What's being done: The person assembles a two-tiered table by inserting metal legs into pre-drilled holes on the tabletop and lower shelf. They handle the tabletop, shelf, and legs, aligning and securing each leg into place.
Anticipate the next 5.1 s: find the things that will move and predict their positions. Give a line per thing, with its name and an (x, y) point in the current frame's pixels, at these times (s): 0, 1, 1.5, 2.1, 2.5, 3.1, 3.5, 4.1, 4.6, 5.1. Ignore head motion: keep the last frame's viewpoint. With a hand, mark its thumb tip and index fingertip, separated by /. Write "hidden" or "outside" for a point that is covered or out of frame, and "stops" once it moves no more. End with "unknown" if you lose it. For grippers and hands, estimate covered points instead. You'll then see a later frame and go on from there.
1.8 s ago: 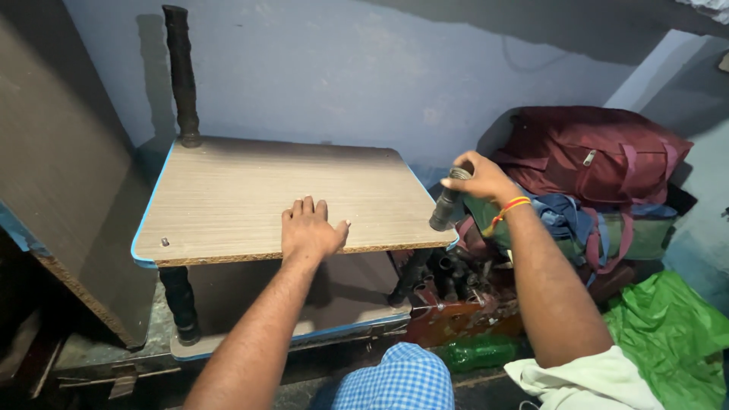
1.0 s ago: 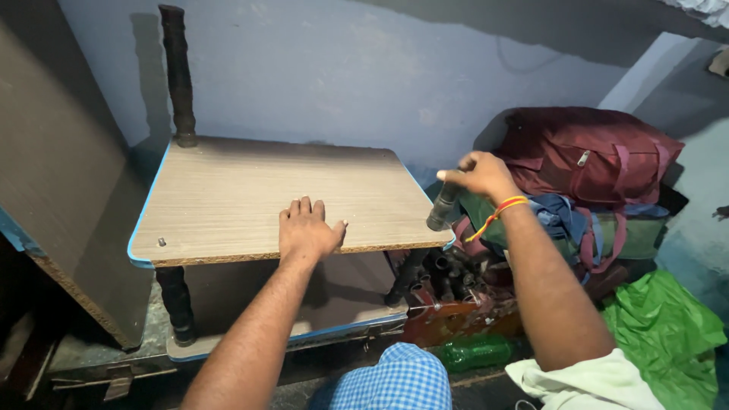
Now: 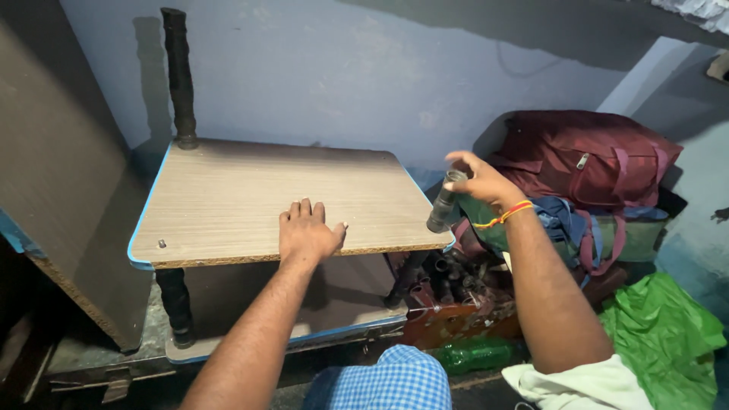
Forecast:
black plastic leg segment: (447, 203) (456, 170) (510, 235) (444, 298) (431, 298) (429, 289) hidden hidden hidden hidden
left hand: (341, 224)/(316, 202) (342, 223)/(316, 200) (340, 225)/(315, 204) (340, 225)/(317, 203) (339, 223)/(316, 200) (342, 222)/(316, 200) (345, 224)/(317, 201) (339, 229)/(314, 208) (326, 216)/(307, 197) (219, 107)/(180, 87)
right hand: (444, 186)/(444, 168) (458, 153)/(472, 139) (528, 249)/(531, 250) (450, 307)/(448, 307) (422, 307)/(433, 302) (416, 300)/(429, 320) (451, 266)/(456, 271) (306, 194)/(316, 174) stops

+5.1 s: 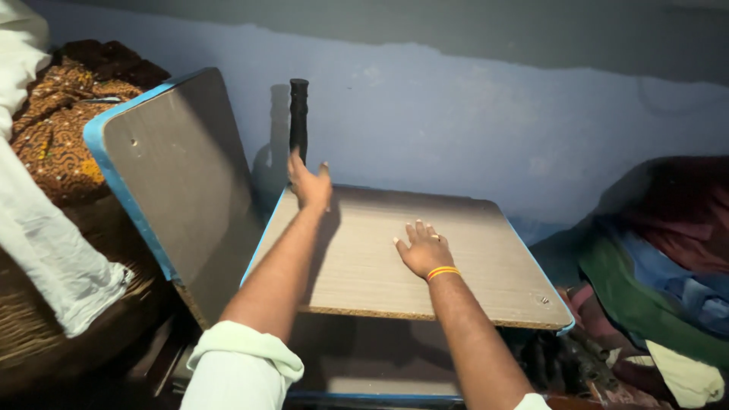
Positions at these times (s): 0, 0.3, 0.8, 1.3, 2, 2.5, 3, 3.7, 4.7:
black plastic leg segment: (298, 108) (296, 107) (296, 109) (295, 109) (312, 122) (370, 182) (382, 242) (528, 290) (584, 344)
left hand: (323, 163)/(294, 147) (306, 130)/(289, 109) (307, 129)/(283, 121) (306, 136)/(290, 116) (318, 135)/(305, 121) (371, 210)/(352, 198) (364, 259)/(348, 240) (381, 270)/(353, 236) (376, 255)/(351, 245)
right hand: (396, 242)/(408, 224) (397, 242)/(409, 225) (395, 243)/(408, 225) (395, 242)/(407, 226) (396, 241)/(408, 224) (396, 243)/(408, 227) (407, 218)/(410, 222) (545, 322)/(551, 301) (575, 354)/(593, 348)

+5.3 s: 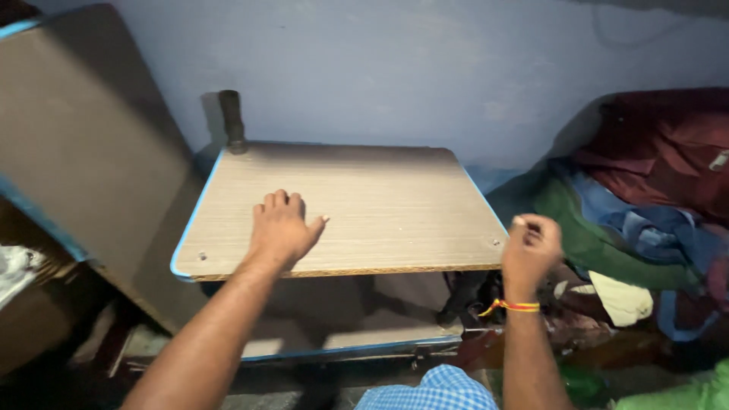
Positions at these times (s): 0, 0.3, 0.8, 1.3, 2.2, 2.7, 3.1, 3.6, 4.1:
left hand: (325, 219)/(297, 206) (327, 218)/(299, 204) (327, 219)/(299, 199) (255, 118)/(224, 97) (255, 126)/(235, 107) (252, 133)/(231, 121) (254, 140)/(229, 129) (255, 139)/(231, 123) (254, 144)/(230, 130)
right hand: (519, 224)/(523, 224) (378, 187)/(397, 173) (367, 197)/(386, 176) stops

